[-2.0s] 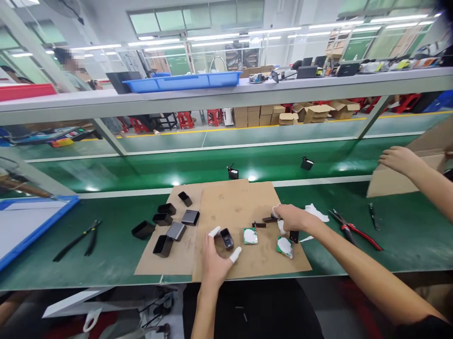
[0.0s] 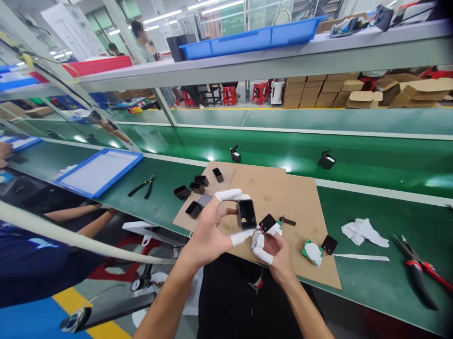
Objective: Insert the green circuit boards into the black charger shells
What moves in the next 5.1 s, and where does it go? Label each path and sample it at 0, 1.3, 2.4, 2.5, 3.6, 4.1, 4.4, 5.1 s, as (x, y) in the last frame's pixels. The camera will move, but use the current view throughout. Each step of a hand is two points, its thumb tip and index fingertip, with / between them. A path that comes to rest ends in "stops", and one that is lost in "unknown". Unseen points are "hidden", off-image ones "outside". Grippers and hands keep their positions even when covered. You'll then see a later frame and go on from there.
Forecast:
black charger shell: (246, 214) (248, 295) (237, 303) (237, 303) (236, 302) (235, 303) (236, 299) (246, 286)
green circuit board with black plug cap: (259, 239) (258, 303) (250, 305) (250, 305) (246, 302) (242, 303) (245, 301) (259, 266)
left hand: (251, 234)/(240, 196) (251, 325)/(224, 295) (256, 333)/(232, 299) (257, 334)/(233, 298) (256, 330)/(232, 297) (253, 337)/(231, 286) (252, 322)/(235, 276) (265, 287)/(260, 274)
right hand: (255, 254)/(261, 231) outside/(261, 271) (250, 337)/(250, 292) (250, 337)/(250, 290) (243, 332)/(247, 285) (238, 330)/(241, 279) (239, 328)/(245, 279) (262, 276)/(275, 266)

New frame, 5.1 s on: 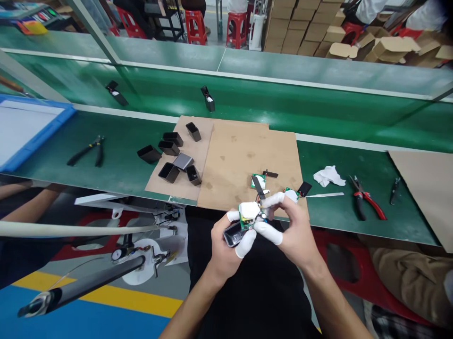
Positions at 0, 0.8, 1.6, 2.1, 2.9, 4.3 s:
black charger shell: (234, 234) (239, 253) (243, 256) (237, 252) (238, 256) (243, 336)
green circuit board with black plug cap: (249, 214) (259, 239) (258, 236) (257, 234) (258, 238) (271, 307)
left hand: (257, 230)/(250, 221) (268, 263)/(258, 248) (263, 251)/(259, 241) (258, 247)/(255, 240) (260, 253)/(257, 246) (273, 333)/(244, 282)
right hand: (253, 222)/(264, 211) (262, 228)/(263, 230) (259, 240)/(256, 228) (276, 232)/(267, 216) (275, 234)/(269, 231) (272, 322)/outside

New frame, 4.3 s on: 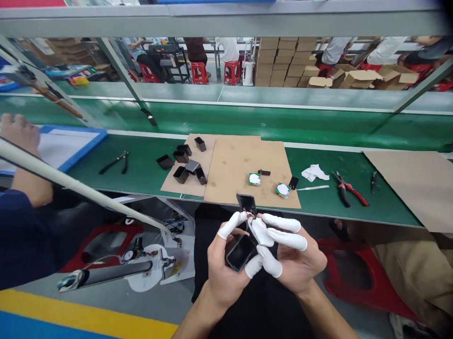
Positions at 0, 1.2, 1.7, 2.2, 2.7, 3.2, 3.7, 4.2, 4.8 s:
black charger shell: (240, 252) (268, 209) (280, 203) (271, 209) (245, 213) (242, 212) (266, 214) (258, 217) (246, 214)
green circuit board with black plug cap: (258, 231) (274, 198) (292, 197) (284, 203) (257, 206) (255, 207) (281, 211) (273, 214) (278, 208)
left hand: (261, 254)/(240, 218) (279, 208)/(270, 195) (292, 205)/(287, 190) (286, 211)/(277, 201) (263, 219)/(254, 201) (259, 220)/(252, 206) (286, 222)/(279, 209) (275, 227)/(270, 211) (259, 219)/(252, 199)
right hand: (260, 244)/(270, 237) (285, 213)/(285, 195) (296, 205)/(295, 191) (284, 214)/(284, 195) (265, 226)/(267, 197) (249, 236)/(261, 200) (282, 234)/(289, 207) (278, 215)/(279, 208) (274, 216)/(279, 197)

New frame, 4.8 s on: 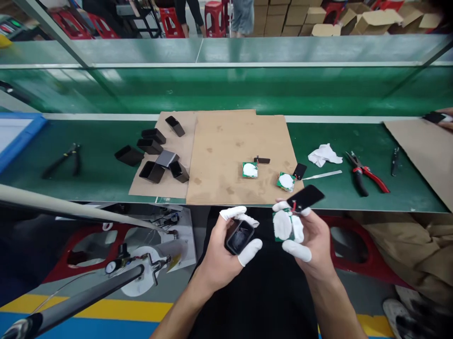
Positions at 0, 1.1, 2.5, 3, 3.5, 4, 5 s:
black charger shell: (239, 237) (252, 243) (246, 249) (255, 244) (244, 251) (264, 231) (261, 223)
green circuit board with black plug cap: (286, 226) (293, 262) (267, 254) (259, 246) (241, 232) (264, 214) (265, 216)
left hand: (257, 242)/(246, 213) (269, 247)/(236, 229) (281, 277)/(240, 235) (290, 273)/(240, 232) (220, 244)/(238, 227) (266, 259)/(251, 207) (262, 237)/(245, 216)
right hand: (281, 244)/(285, 206) (297, 337)/(295, 233) (256, 283)/(267, 237) (260, 283)/(273, 225) (258, 271)/(277, 213) (278, 258)/(289, 198) (272, 212)/(269, 203)

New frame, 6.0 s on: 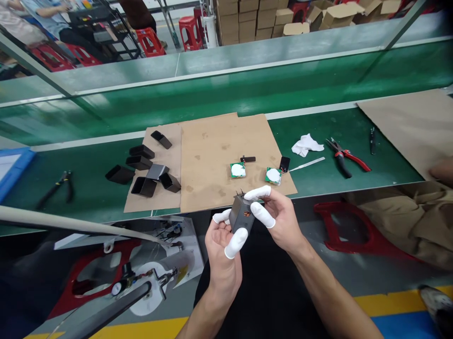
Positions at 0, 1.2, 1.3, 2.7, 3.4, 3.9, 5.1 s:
black charger shell: (241, 217) (208, 204) (205, 202) (208, 190) (232, 186) (214, 185) (210, 187)
green circuit board with black plug cap: (246, 209) (207, 194) (205, 193) (209, 187) (230, 180) (215, 184) (211, 185)
left hand: (244, 229)/(228, 214) (215, 209)/(203, 199) (214, 213)/(200, 200) (190, 195)/(181, 190) stops
right hand: (250, 204)/(248, 200) (208, 202)/(203, 186) (212, 201)/(204, 187) (213, 201)/(212, 196) (236, 185)/(227, 181) (218, 192)/(219, 178) (213, 198)/(204, 188)

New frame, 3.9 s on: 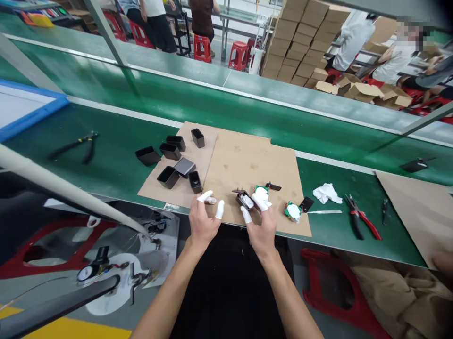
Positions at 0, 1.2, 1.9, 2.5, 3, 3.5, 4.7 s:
black charger shell: (245, 201) (239, 200) (239, 199) (264, 209) (261, 205) (243, 201) (238, 201)
green circuit board with black plug cap: (246, 200) (241, 198) (241, 198) (262, 204) (259, 199) (246, 200) (241, 199)
right hand: (247, 209)/(253, 195) (237, 212)/(234, 200) (241, 212)/(240, 201) (275, 205)/(264, 199) (274, 207)/(267, 200) (244, 210)/(250, 201) (239, 209)/(242, 204)

